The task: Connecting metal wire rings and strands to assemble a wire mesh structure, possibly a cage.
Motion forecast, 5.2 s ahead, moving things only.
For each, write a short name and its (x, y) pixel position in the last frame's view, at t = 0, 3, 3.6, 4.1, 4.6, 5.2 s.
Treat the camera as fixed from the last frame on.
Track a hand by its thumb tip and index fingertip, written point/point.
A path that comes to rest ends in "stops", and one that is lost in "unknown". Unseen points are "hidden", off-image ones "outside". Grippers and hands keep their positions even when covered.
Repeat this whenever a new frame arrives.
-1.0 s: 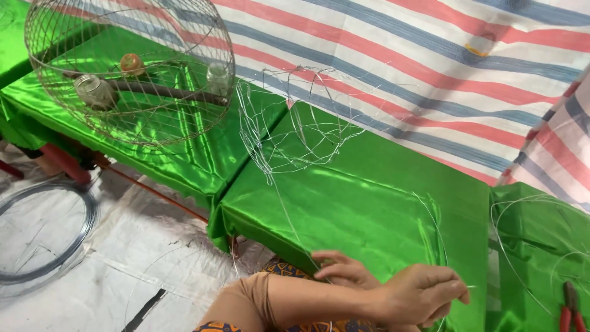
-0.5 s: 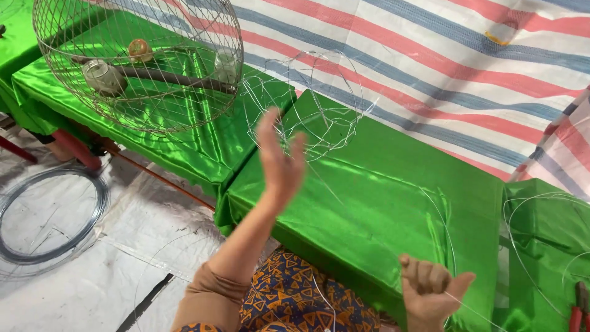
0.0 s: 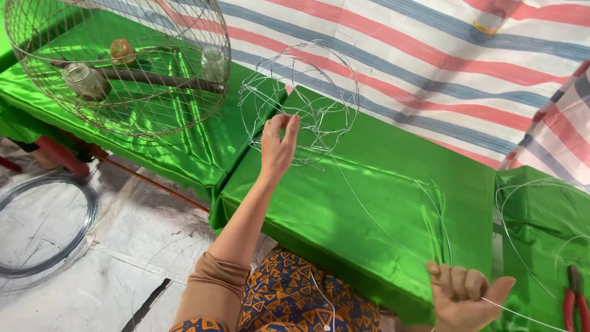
silver wire cage frame: (300, 103) (318, 124) (322, 126) (318, 123) (345, 145) (384, 158)
long thin wire strand: (406, 249) hidden hidden (481, 151) (461, 204) (507, 265)
left hand: (296, 121)/(292, 122) (322, 162)/(330, 154) (328, 176)/(335, 164) (323, 162)/(323, 162) (350, 182)/(358, 182) (385, 182)/(381, 185)

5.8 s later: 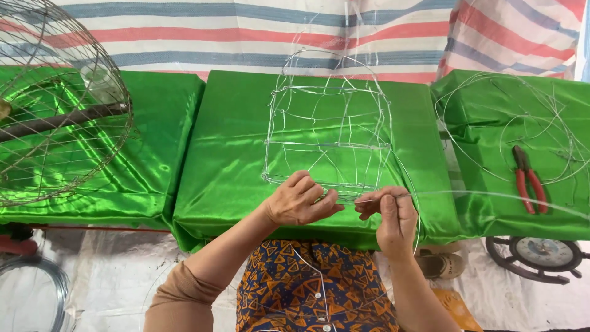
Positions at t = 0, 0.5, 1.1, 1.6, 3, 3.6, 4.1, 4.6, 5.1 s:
silver wire cage frame: (328, 124) (328, 145) (313, 116) (314, 112) (327, 116) (335, 119) (331, 117) (293, 97) (286, 112)
long thin wire strand: (452, 192) (437, 196) (426, 198) (405, 201) (380, 246) (395, 235) (429, 203) (417, 200) (432, 187)
left hand: (340, 198)/(333, 192) (327, 231)/(336, 232) (302, 187)/(311, 190) (292, 193)/(286, 186) (299, 200)/(299, 195) (305, 199)/(307, 198) (305, 191)/(309, 192) (279, 178)/(287, 173) (281, 197)/(285, 187)
right hand: (390, 196)/(378, 199) (373, 221)/(362, 214) (378, 191)/(359, 200) (342, 190)/(335, 199) (327, 216)/(326, 218) (350, 211)/(339, 218) (379, 191)/(363, 198) (364, 187)/(352, 197) (339, 182)/(333, 191)

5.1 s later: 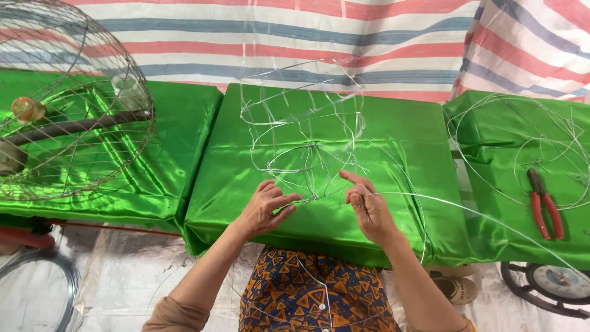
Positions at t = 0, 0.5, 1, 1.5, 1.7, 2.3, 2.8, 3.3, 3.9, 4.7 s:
silver wire cage frame: (302, 124) (309, 135) (311, 128) (305, 130) (311, 129) (312, 133) (310, 135) (310, 125) (309, 121) (319, 123)
long thin wire strand: (447, 202) (427, 190) (416, 208) (412, 241) (411, 251) (411, 237) (403, 234) (417, 196) (416, 179) (421, 176)
left hand: (294, 206)/(299, 197) (295, 210)/(295, 202) (328, 158)/(310, 154) (321, 156)/(314, 167) (328, 162)/(319, 174) (318, 165)/(314, 175) (280, 194)/(271, 190) (307, 205)/(300, 193) (303, 194)/(297, 194) (306, 198)/(299, 198)
right hand: (353, 194)/(347, 203) (341, 195)/(335, 205) (336, 203)/(332, 211) (341, 208)/(339, 200) (339, 205)/(338, 183) (340, 199)/(329, 169) (338, 198)/(329, 169) (337, 174)/(324, 143) (351, 169)/(337, 164) (339, 171)/(331, 170)

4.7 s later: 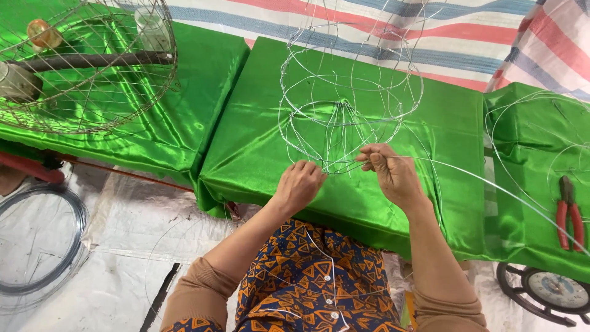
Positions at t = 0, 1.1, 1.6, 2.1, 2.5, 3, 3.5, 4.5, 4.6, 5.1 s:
silver wire cage frame: (350, 97) (337, 80) (341, 82) (344, 83) (343, 84) (343, 78) (341, 81) (350, 90) stops
long thin wire strand: (461, 171) (435, 83) (450, 96) (460, 122) (469, 91) (469, 92) (452, 177) (446, 185) (457, 184) (441, 211)
left hand: (323, 174)/(316, 172) (345, 140)/(347, 133) (346, 146)/(348, 139) (346, 149)/(348, 143) (345, 147)/(347, 144) (345, 143)/(346, 137) (343, 140)/(344, 135) (352, 180)/(358, 172) (348, 176)/(351, 166) (349, 168)/(347, 167)
right hand: (371, 152)/(360, 150) (345, 158)/(355, 152) (353, 156)/(359, 152) (362, 161)/(381, 145) (370, 160)/(380, 149) (354, 169)/(362, 159) (348, 165)/(346, 165) (352, 169)/(348, 161) (352, 169)/(349, 161) (359, 164)/(358, 159)

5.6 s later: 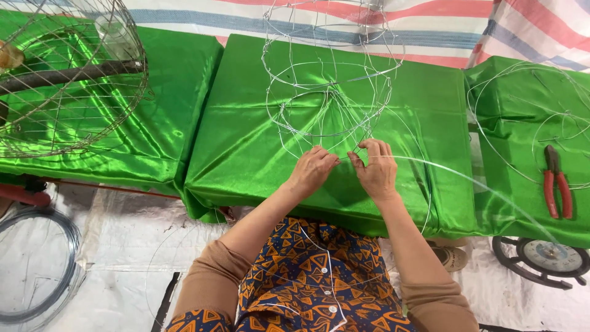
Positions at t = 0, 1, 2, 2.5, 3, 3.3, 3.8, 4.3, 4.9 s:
silver wire cage frame: (330, 81) (329, 74) (328, 127) (320, 55) (317, 56) (323, 54) (326, 44) (312, 38) (343, 47)
long thin wire strand: (447, 169) (442, 166) (361, 125) (448, 67) (384, 74) (409, 73) (431, 103) (426, 85) (456, 40)
left hand: (338, 161)/(334, 161) (331, 156)/(324, 156) (332, 201)/(322, 202) (325, 133)/(324, 130) (326, 129)/(327, 124) (323, 129)/(323, 125) (327, 117)/(329, 117) (322, 106)/(323, 103) (337, 112)/(342, 102)
right hand: (348, 154)/(361, 146) (338, 161)/(336, 149) (362, 91)/(368, 110) (558, 36)/(534, 42) (445, 92)/(435, 87) (502, 46)/(502, 55) (488, 146)/(495, 159) (439, 167)/(426, 172) (476, 89)/(470, 92)

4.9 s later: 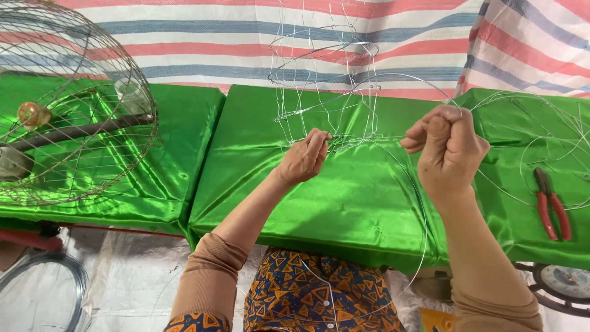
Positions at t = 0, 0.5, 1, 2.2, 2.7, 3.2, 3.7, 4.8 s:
silver wire cage frame: (324, 88) (326, 94) (322, 90) (323, 85) (322, 88) (320, 88) (330, 93) (345, 97)
long thin wire strand: (410, 77) (392, 56) (361, 60) (326, 58) (333, 98) (337, 151) (362, 158) (386, 95)
left hand: (326, 144)/(329, 135) (326, 148)/(331, 137) (335, 145)/(338, 136) (327, 131)/(328, 120) (329, 134)/(330, 120) (324, 118)/(327, 110) (332, 115)/(335, 111) (360, 139)/(366, 132)
right hand: (434, 116)/(432, 119) (400, 85)/(397, 96) (344, 94)/(341, 103) (328, 142)/(324, 151) (335, 154)/(339, 169) (345, 175)/(352, 190) (372, 175)/(379, 192) (395, 85)/(403, 69)

